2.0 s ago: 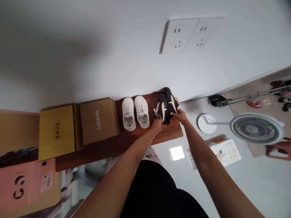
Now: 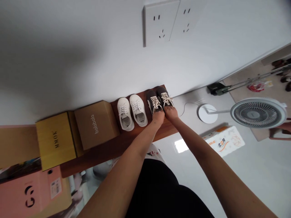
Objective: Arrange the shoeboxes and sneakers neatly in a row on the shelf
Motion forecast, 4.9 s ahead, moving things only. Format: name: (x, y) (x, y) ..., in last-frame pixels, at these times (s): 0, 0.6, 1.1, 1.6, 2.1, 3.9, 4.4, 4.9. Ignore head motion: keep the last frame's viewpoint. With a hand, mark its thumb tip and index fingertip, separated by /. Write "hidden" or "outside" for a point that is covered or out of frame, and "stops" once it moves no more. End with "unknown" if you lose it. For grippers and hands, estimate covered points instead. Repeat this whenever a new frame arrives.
yellow shoebox: (57, 139) (57, 139) (57, 139) (41, 149) (61, 142) (63, 139) stops
brown shoebox: (95, 125) (95, 125) (95, 125) (90, 132) (98, 127) (100, 123) stops
white sneaker: (139, 110) (139, 110) (139, 110) (139, 110) (139, 110) (142, 116) stops
left hand: (161, 116)/(161, 114) (132, 134)/(134, 129) (70, 162)/(72, 162) (44, 173)/(40, 173) (77, 167)/(79, 163) (133, 120)/(128, 116) unknown
right hand: (166, 111)/(165, 111) (156, 124)/(157, 119) (114, 142)/(116, 142) (92, 153)/(110, 144) (98, 153)/(96, 151) (152, 123)/(152, 118) (175, 105)/(173, 110) (173, 110)/(176, 109)

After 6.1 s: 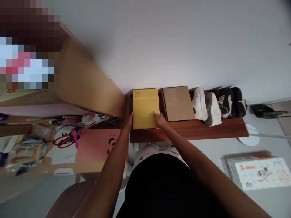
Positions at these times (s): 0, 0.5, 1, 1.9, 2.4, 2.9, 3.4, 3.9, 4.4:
right hand: (154, 113)/(158, 112) (155, 115)/(156, 117) (152, 118)/(155, 114) (154, 117)/(156, 110) (164, 117)/(165, 109) (158, 115)/(158, 110) (156, 113)/(154, 114) (154, 112)/(154, 113) (161, 112)/(162, 110)

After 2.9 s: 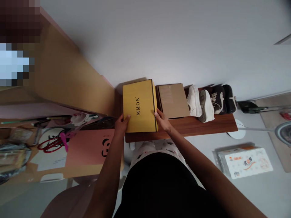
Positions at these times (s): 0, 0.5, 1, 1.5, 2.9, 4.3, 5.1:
left hand: (130, 116)/(127, 113) (131, 114)/(126, 110) (131, 114)/(127, 110) (130, 113)/(121, 109) (164, 107)/(159, 107) (173, 112)/(162, 105) (166, 111)/(163, 110)
right hand: (155, 114)/(154, 108) (152, 111)/(149, 113) (150, 110)/(150, 112) (157, 111)/(158, 108) (181, 106)/(183, 104) (180, 112)/(176, 106) (196, 110)/(192, 104)

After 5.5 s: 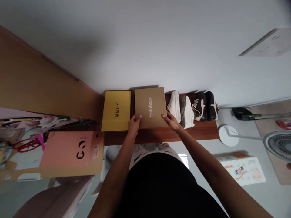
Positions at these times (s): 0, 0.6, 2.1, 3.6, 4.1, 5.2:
white sneaker: (187, 112) (187, 112) (184, 111) (181, 104) (181, 104) (182, 107)
left hand: (141, 116)/(139, 113) (140, 115)/(137, 112) (176, 122)/(172, 117) (174, 118)/(173, 117) (174, 117)/(174, 117) (200, 121)/(196, 117)

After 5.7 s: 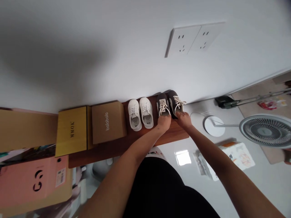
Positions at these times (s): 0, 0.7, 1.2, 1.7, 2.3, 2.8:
yellow shoebox: (74, 130) (74, 130) (74, 130) (74, 130) (73, 133) (54, 139)
brown shoebox: (108, 122) (108, 122) (108, 122) (108, 122) (109, 123) (108, 129)
left hand: (168, 121)/(168, 119) (167, 119)/(167, 119) (167, 118)/(167, 119) (151, 132)/(152, 129) (72, 152)/(74, 153) (61, 158)/(56, 159)
right hand: (175, 119)/(176, 117) (175, 118)/(175, 118) (175, 118)/(174, 118) (164, 128)/(166, 125) (116, 137)/(118, 140) (110, 144)/(121, 140)

